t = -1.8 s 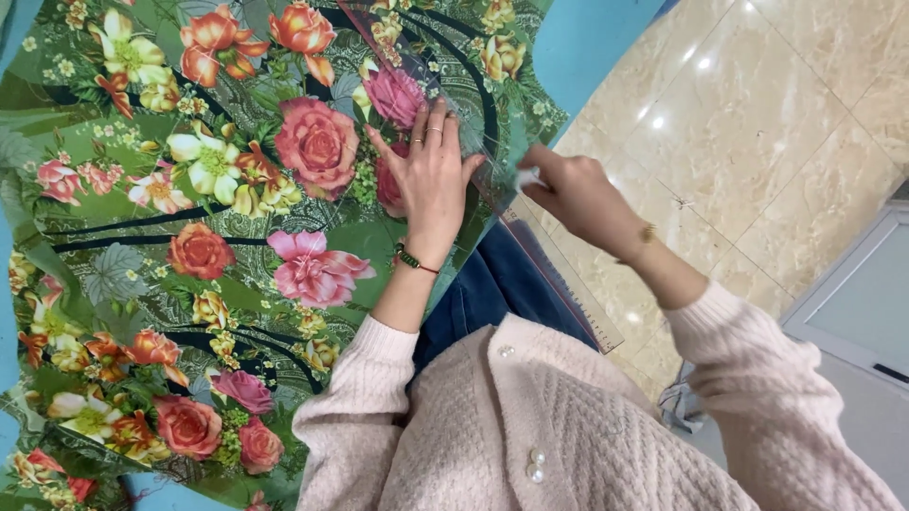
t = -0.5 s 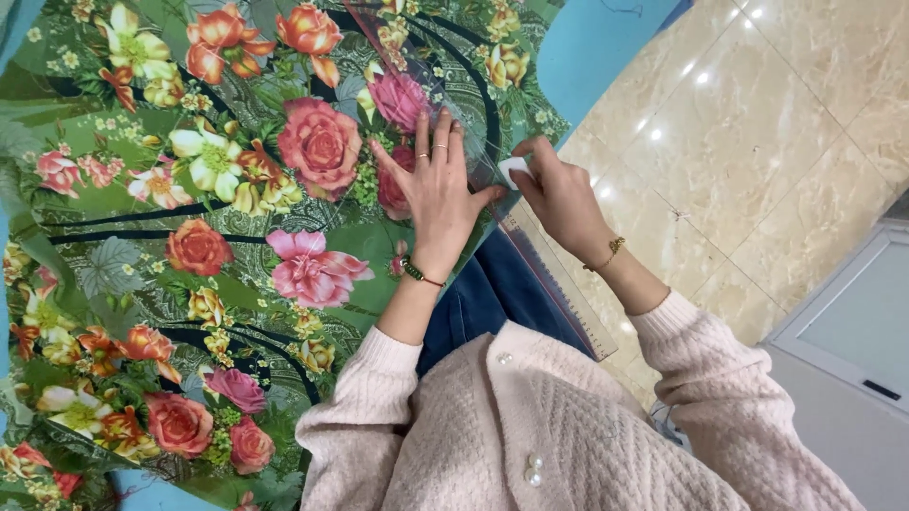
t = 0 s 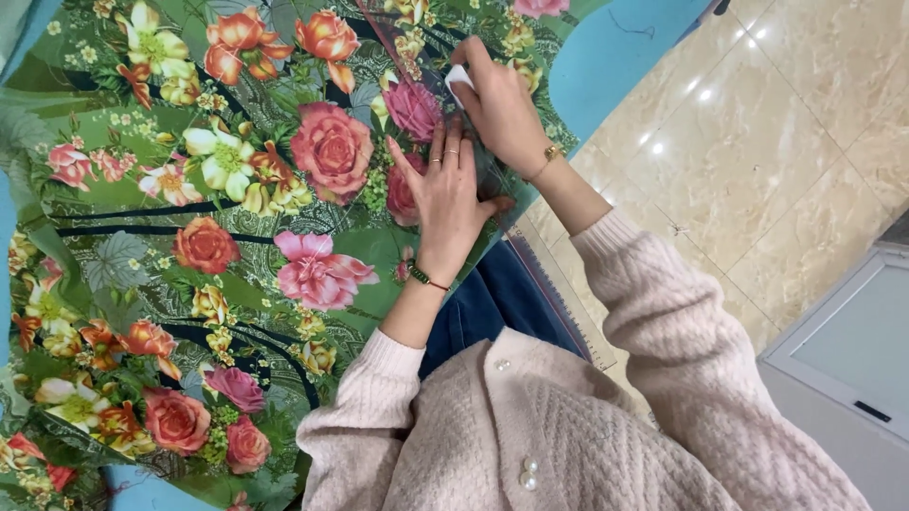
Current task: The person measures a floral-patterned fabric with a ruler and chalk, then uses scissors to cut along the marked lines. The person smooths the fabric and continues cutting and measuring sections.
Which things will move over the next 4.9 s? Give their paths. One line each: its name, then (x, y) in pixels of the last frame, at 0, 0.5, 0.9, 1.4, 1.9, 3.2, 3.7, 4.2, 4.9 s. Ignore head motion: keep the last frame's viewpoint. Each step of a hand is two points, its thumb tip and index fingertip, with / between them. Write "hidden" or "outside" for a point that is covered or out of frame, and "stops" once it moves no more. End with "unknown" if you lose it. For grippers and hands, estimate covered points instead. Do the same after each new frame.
clear plastic ruler with red markings: (481, 185) (481, 185) (455, 149) (456, 144) (458, 145) (478, 192) stops
white square tailor's chalk: (459, 82) (578, 260) (529, 300) (528, 298) (527, 298) (534, 287) (527, 196) (476, 108) (562, 257)
left hand: (514, 203)/(466, 141) (509, 205)/(468, 138) (491, 184)/(457, 130) (485, 183)/(461, 126) (487, 184)/(463, 126) (490, 185)/(464, 126) (489, 184)/(463, 126) (488, 182)/(461, 125) (492, 189)/(460, 124)
right hand: (458, 82)/(458, 68) (564, 263)/(571, 261) (531, 295)/(529, 299) (533, 294)/(528, 299) (533, 293)/(530, 304) (539, 281)/(536, 282) (529, 201)/(534, 184) (476, 111)/(474, 94) (564, 258)/(564, 254)

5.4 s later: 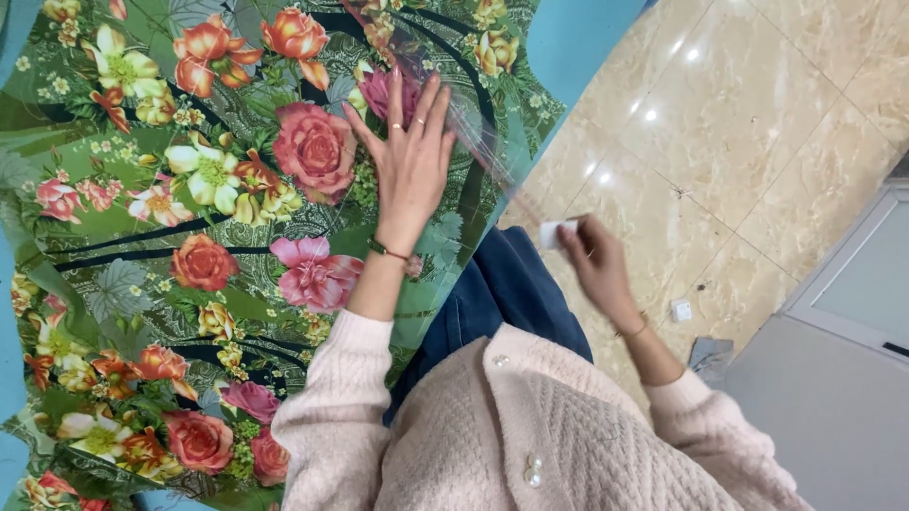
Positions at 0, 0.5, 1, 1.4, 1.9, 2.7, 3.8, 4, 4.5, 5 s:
clear plastic ruler with red markings: (449, 108) (455, 95) (458, 93) (462, 91) (460, 93) (456, 95) (466, 103) (468, 103) (464, 99) (460, 100)
white square tailor's chalk: (557, 234) (572, 211) (571, 209) (573, 208) (571, 208) (578, 195) (463, 129) (514, 180) (551, 199) (588, 217)
left hand: (456, 132)/(448, 83) (417, 106)/(425, 54) (414, 102)/(421, 58) (417, 103)/(424, 60) (415, 104)/(421, 58) (476, 100)/(428, 36) (452, 59)/(447, 40) (442, 59)/(440, 48) (469, 111)/(448, 77) (444, 94)/(448, 73)
right hand: (563, 231)/(562, 239) (577, 204)/(585, 223) (576, 202)/(583, 221) (577, 199)/(585, 220) (575, 199)/(589, 222) (582, 188)/(586, 195) (477, 135)/(456, 136) (525, 187)/(503, 181) (510, 168)/(512, 176) (586, 227)/(590, 211)

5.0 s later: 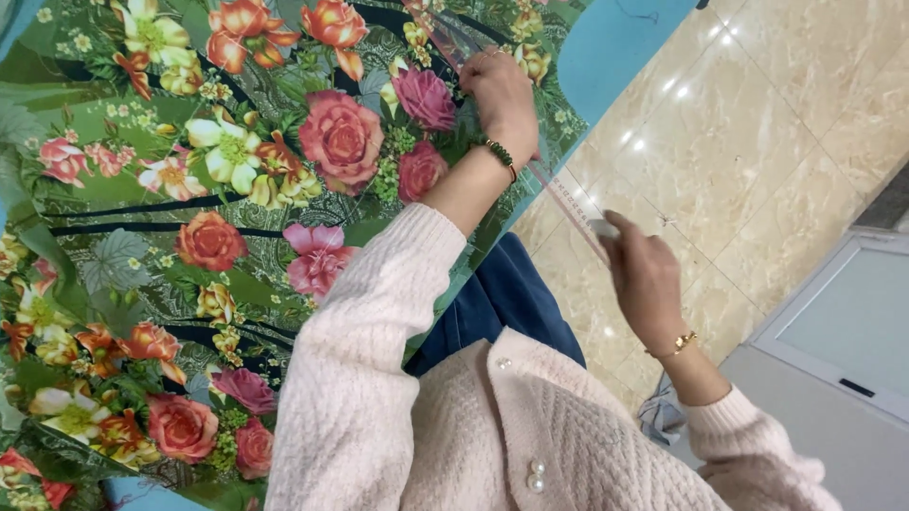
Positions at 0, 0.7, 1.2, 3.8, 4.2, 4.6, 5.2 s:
clear plastic ruler with red markings: (490, 102) (595, 74) (360, 27) outside outside outside outside
white square tailor's chalk: (604, 227) (641, 168) (540, 90) outside outside (526, 5) (506, 25)
left hand: (472, 95)/(476, 76) (456, 83)/(408, 46) (352, 73)/(299, 66) outside outside outside outside
right hand: (601, 237)/(606, 221) (652, 159)/(639, 175) (543, 71)/(539, 86) outside outside outside/(527, 6) (510, 9)/(511, 25)

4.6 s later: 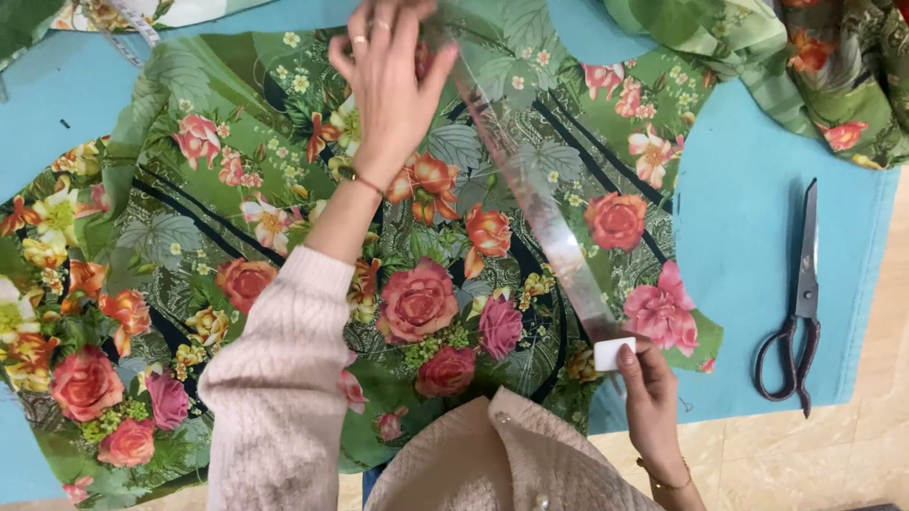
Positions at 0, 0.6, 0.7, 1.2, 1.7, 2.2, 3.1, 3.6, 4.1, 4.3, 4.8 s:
clear plastic ruler with red markings: (518, 177) (504, 177) (504, 177) (504, 174) (500, 174) (500, 175) (527, 237) (552, 284) (550, 271) (538, 264) (516, 240)
white square tailor's chalk: (614, 353) (590, 351) (588, 351) (590, 351) (589, 351) (596, 348) (617, 408) (617, 404) (619, 399) (617, 398) (603, 433)
left hand: (452, 42)/(425, 5) (479, 100)/(449, 40) (480, 101)/(449, 41) (480, 102)/(447, 37) (480, 101)/(447, 33) (479, 103)/(445, 36) (519, 430)/(525, 405) (486, 501)/(498, 495) outside/(477, 510) (468, 508)/(479, 498) (443, 261)/(436, 231)
right hand: (625, 353)/(614, 352) (601, 351)/(594, 351) (600, 352)/(594, 351) (601, 350)/(595, 352) (598, 350)/(593, 351) (607, 348)/(599, 349) (618, 407)/(629, 404) (616, 403)/(633, 409) (620, 394)/(634, 404) (618, 398)/(633, 405) (611, 436)/(604, 439)

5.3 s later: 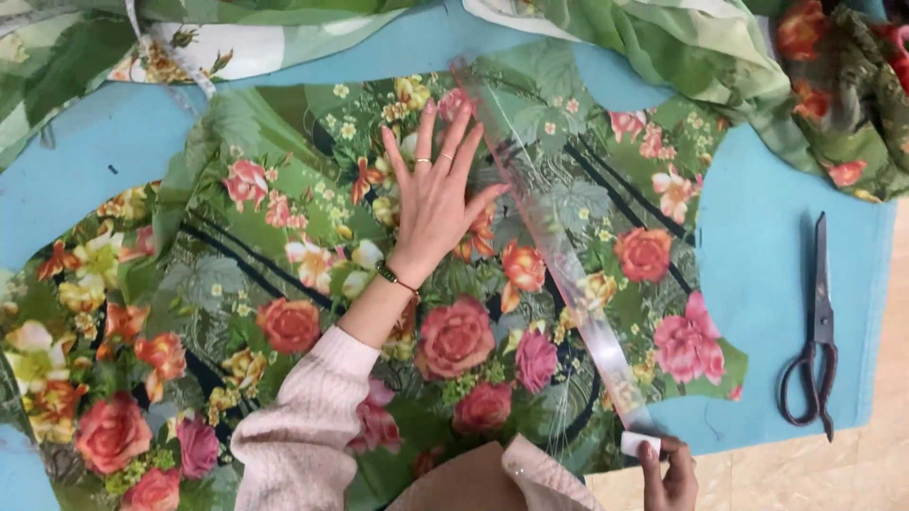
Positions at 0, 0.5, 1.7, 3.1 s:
white square tailor's chalk: (641, 446) (636, 443) (652, 389) (560, 167)
left hand: (513, 187)/(480, 122) (508, 182)/(482, 119) (516, 169)/(485, 109) (529, 174)/(484, 122)
right hand: (649, 445)/(650, 448) (641, 443)/(643, 447) (660, 391)/(664, 391) (563, 172)/(567, 150)

